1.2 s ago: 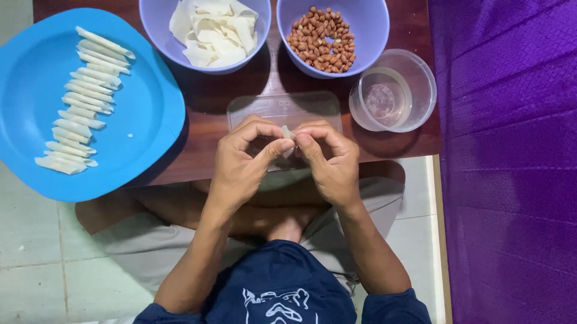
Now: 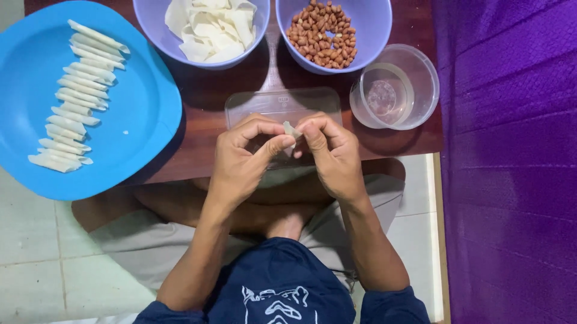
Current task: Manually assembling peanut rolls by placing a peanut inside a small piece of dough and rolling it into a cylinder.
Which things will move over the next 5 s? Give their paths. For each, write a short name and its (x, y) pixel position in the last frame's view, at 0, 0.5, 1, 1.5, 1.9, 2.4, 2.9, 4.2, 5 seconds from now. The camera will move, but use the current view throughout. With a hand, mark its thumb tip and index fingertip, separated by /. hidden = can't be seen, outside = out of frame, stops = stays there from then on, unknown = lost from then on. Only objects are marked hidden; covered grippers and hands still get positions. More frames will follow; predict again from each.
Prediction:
small white dough wrapper roll: (290, 133) (287, 130) (286, 128) (283, 126) (288, 137) (257, 143) (253, 144) (285, 124) (281, 129)
left hand: (296, 138)/(290, 134) (293, 136)/(289, 129) (294, 133)/(285, 129) (294, 133)/(286, 129) (301, 150)/(287, 124) (275, 151)/(272, 139) (263, 165)/(249, 123) (277, 127)/(279, 123) (277, 133)/(278, 127)
right hand: (308, 124)/(296, 135) (306, 123)/(292, 132) (306, 123)/(290, 121) (301, 132)/(289, 122) (302, 144)/(288, 139) (276, 144)/(271, 147) (266, 153)/(261, 144) (284, 132)/(286, 116) (278, 139)/(279, 127)

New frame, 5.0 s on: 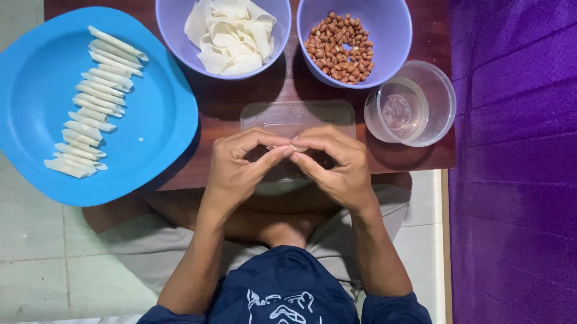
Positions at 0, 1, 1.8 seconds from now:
small white dough wrapper roll: (294, 147) (289, 161) (281, 156)
left hand: (290, 151)/(291, 145) (283, 162)/(286, 157) (276, 158)/(277, 151)
right hand: (291, 156)/(292, 144) (293, 166)/(295, 161) (283, 163)/(284, 152)

